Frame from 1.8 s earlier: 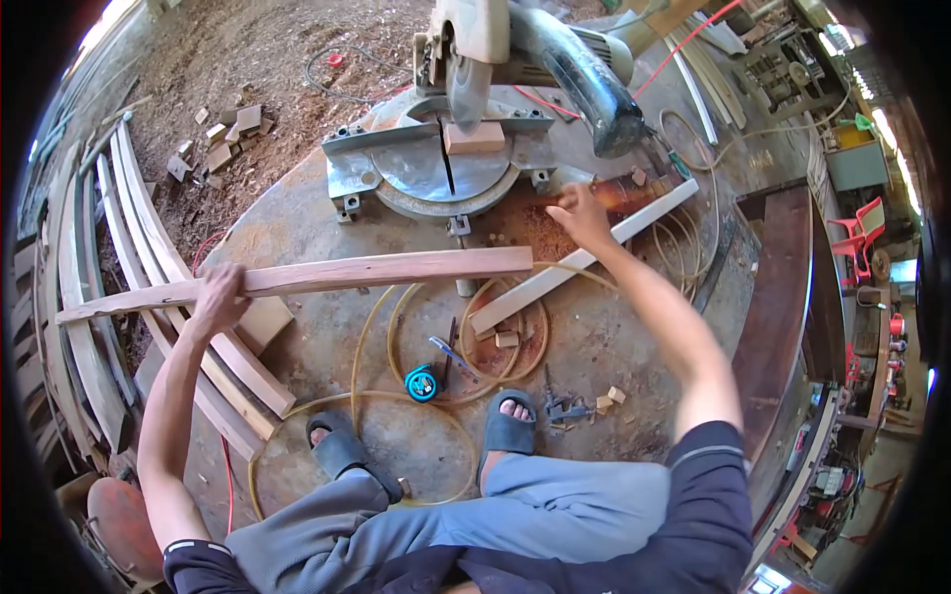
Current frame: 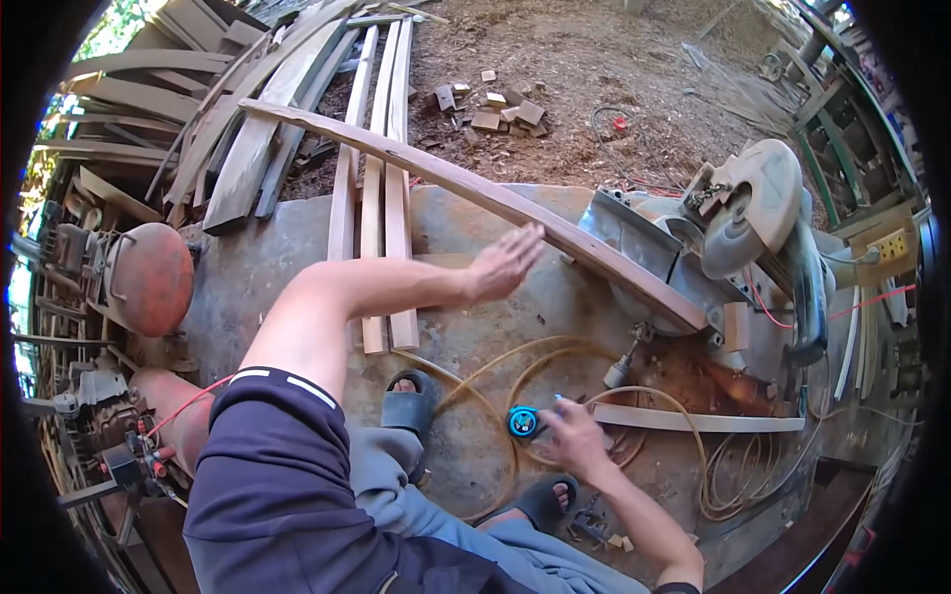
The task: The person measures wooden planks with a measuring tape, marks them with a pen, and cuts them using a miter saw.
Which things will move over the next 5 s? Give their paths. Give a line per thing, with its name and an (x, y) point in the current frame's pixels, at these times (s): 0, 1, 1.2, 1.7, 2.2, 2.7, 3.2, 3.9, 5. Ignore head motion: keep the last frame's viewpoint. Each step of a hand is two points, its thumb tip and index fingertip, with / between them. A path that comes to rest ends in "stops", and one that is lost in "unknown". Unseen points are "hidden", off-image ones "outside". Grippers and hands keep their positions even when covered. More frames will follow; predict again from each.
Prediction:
teal tape measure: (523, 422) (559, 407) (558, 409) (555, 424) (550, 450) (655, 476) (677, 481) (578, 409) (704, 351)
left hand: (522, 267)/(537, 243) (549, 415)/(548, 429) (543, 409)/(544, 411) (542, 410)/(533, 419) (550, 433)/(539, 421) (390, 190)/(393, 208) (386, 187)/(392, 199) (363, 189)/(367, 189) (443, 221)/(451, 187)
right hand: (547, 438)/(551, 413) (579, 391)/(560, 385) (550, 411)/(560, 392) (538, 431)/(555, 408) (549, 434)/(558, 438) (653, 457)/(654, 461) (682, 468)/(683, 471) (569, 376)/(574, 383) (691, 339)/(693, 351)

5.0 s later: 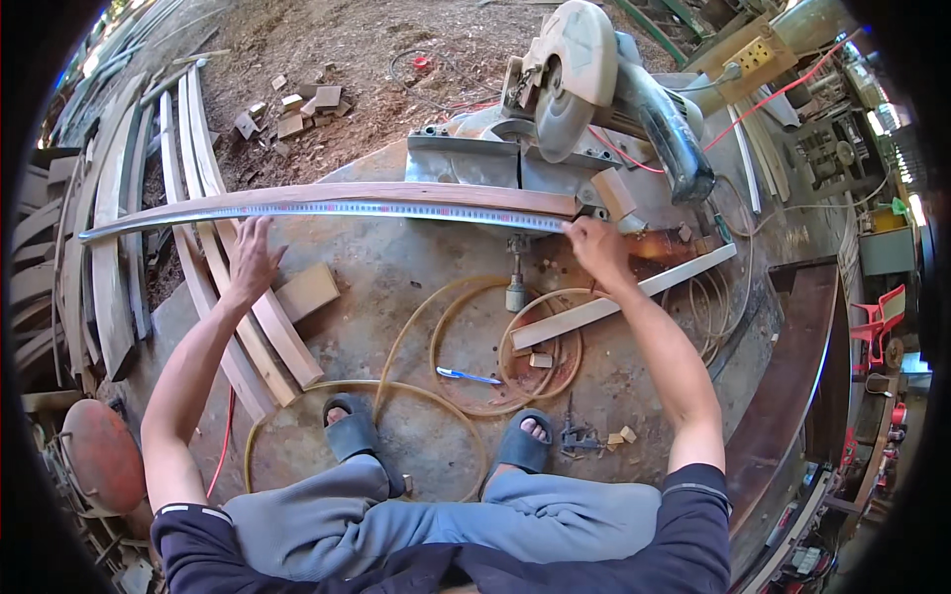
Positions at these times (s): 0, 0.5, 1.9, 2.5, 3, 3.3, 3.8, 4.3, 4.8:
long reddish wooden plank: (327, 193) (320, 204) (325, 188) (328, 174) (327, 170) (331, 170) (322, 171) stops
teal tape measure: (576, 232) (577, 214) (530, 353) (577, 412) (590, 386) (605, 378) stops
miter saw head with handle: (606, 89) (606, 89) (606, 89) (606, 89) (606, 89) (606, 89) (590, 91) (586, 110) (589, 108)
left hand: (279, 249)/(268, 214) (307, 218)/(311, 188) (381, 199)/(378, 168) (385, 179)/(388, 139) (410, 178)/(416, 137) (413, 178)/(421, 142) (406, 175)/(395, 135) (375, 176)/(390, 156) (377, 166)/(389, 152)
right hand: (562, 226)/(572, 235) (563, 208)/(572, 214) (503, 338)/(499, 335) (549, 397)/(548, 398) (566, 373)/(581, 374) (647, 294)/(645, 295) (628, 153)/(638, 151) (613, 204)/(625, 189) (614, 204)/(622, 197)

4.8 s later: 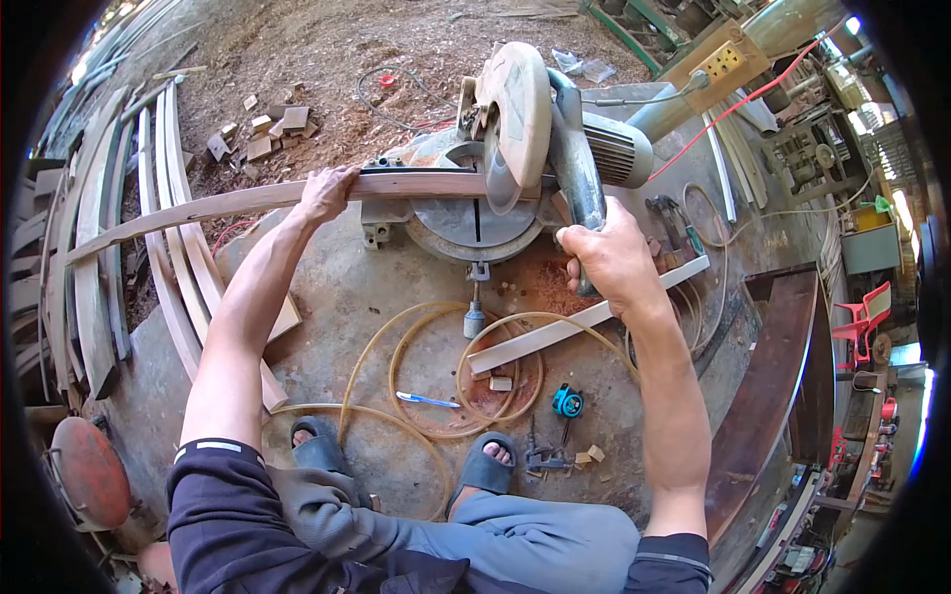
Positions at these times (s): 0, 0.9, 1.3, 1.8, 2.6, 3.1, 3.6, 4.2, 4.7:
long reddish wooden plank: (294, 192) (295, 193) (299, 192) (299, 191) (297, 189) (272, 211) stops
miter saw head with handle: (548, 131) (543, 139) (542, 141) (535, 149) (533, 156) (562, 97) stops
short wooden offcut block: (575, 213) (575, 213) (575, 213) (575, 213) (575, 213) (575, 214) (577, 218) (567, 248) (558, 273)
short wooden offcut block: hidden hidden hidden hidden hidden (511, 186) (506, 185) (540, 204) (538, 267)
left hand: (344, 190)/(355, 175) (350, 183)/(363, 166) (353, 182)/(365, 167) (347, 185)/(361, 166) (341, 189)/(354, 161) (345, 232)/(345, 201) (348, 237)/(346, 204) (353, 230)/(351, 187) (409, 313)/(405, 272)
right hand: (568, 234)/(580, 224) (555, 239)/(571, 235) (554, 242)/(570, 241) (545, 257)/(567, 245) (538, 261)/(562, 240) (569, 231)/(580, 218) (524, 211)/(533, 184) (544, 233)/(563, 207) (544, 293)/(560, 286)

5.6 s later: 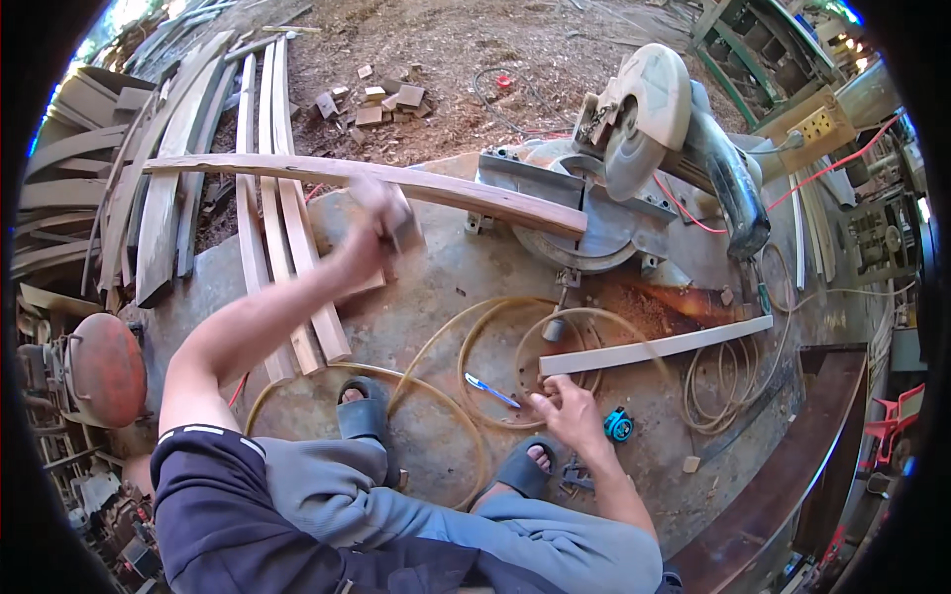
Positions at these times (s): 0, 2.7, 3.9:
long reddish wooden plank: (364, 177) hidden (422, 292)
short wooden offcut block: (401, 226) (345, 108) (345, 108)
short wooden offcut block: (379, 202) (338, 59) (338, 59)
right hand: (527, 397)/(539, 384) (686, 412)/(670, 411) (767, 404)/(746, 389)

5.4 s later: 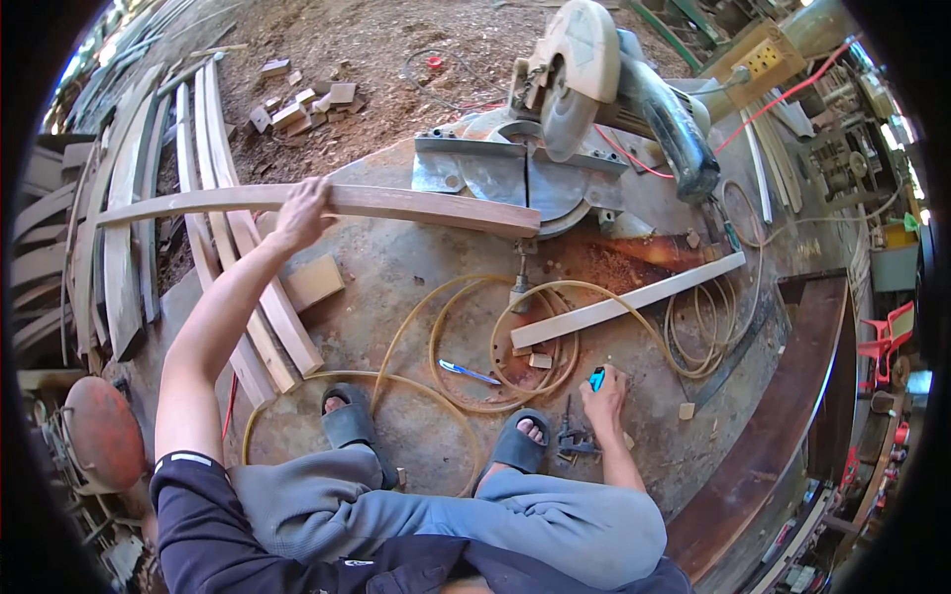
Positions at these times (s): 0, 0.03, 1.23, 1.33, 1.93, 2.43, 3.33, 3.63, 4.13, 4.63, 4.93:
long reddish wooden plank: (315, 199) (313, 199) (292, 197) (292, 197) (292, 197) (316, 197) (307, 179) stops
teal tape measure: (597, 380) (593, 378) (615, 371) (607, 374) (611, 373) (575, 390) (555, 371) (596, 361) (589, 352) (561, 335) (559, 321)
left hand: (327, 219)/(323, 183) (333, 220)/(329, 182) (212, 236)/(211, 232) (225, 245)/(230, 243) (231, 226)/(245, 232) (340, 205)/(346, 179) (390, 292)/(407, 291) (319, 228)/(335, 242) (212, 222)/(225, 228) (222, 230)/(229, 233) (213, 229)/(217, 233)
right hand: (584, 382)/(606, 368) (580, 382)/(601, 369) (619, 352)/(619, 346) (611, 352)/(616, 350) (606, 355)/(609, 355) (554, 376)/(558, 381) (542, 358)/(550, 367) (594, 338)/(600, 341) (594, 324)/(598, 324) (558, 310)/(562, 313) (544, 300)/(549, 302)

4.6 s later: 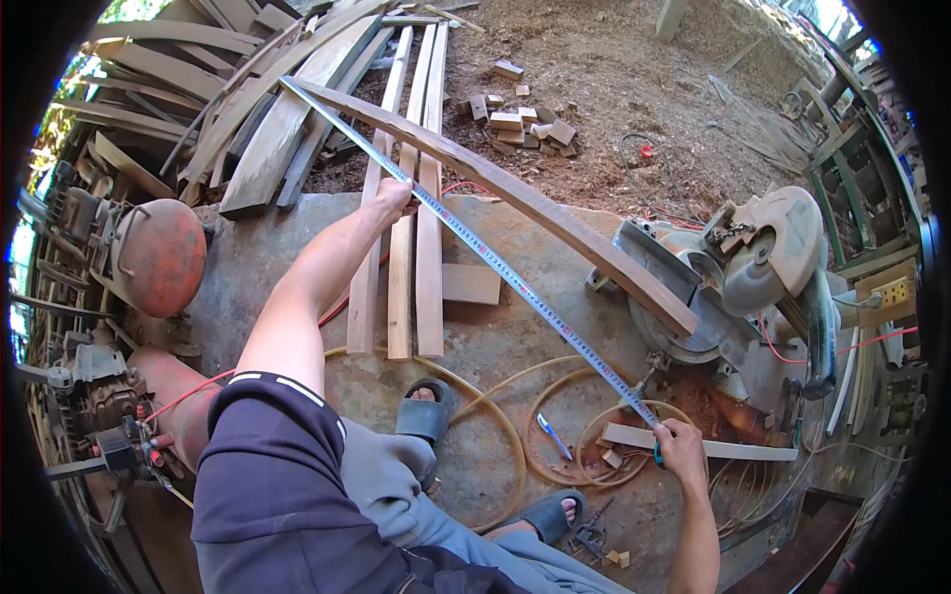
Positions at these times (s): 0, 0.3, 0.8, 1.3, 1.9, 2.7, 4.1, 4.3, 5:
long reddish wooden plank: (498, 181) (498, 181) (498, 181) (521, 206) stops
teal tape measure: (660, 448) (658, 437) (707, 389) (716, 364) (694, 342) stops
blue and white pen: (553, 437) (553, 437) (553, 437) (553, 437) (553, 437) (543, 435) (711, 344) stops
left hand: (412, 180)/(417, 187) (402, 173)/(403, 179) (474, 206)/(469, 198) (648, 282)/(651, 272) (670, 298)/(668, 293) stops
right hand: (661, 427)/(660, 431) (657, 414)/(657, 417) (697, 377)/(700, 380) (712, 342)/(715, 353) (722, 332)/(706, 336) (549, 445)/(559, 440) (700, 338)/(698, 333) stops

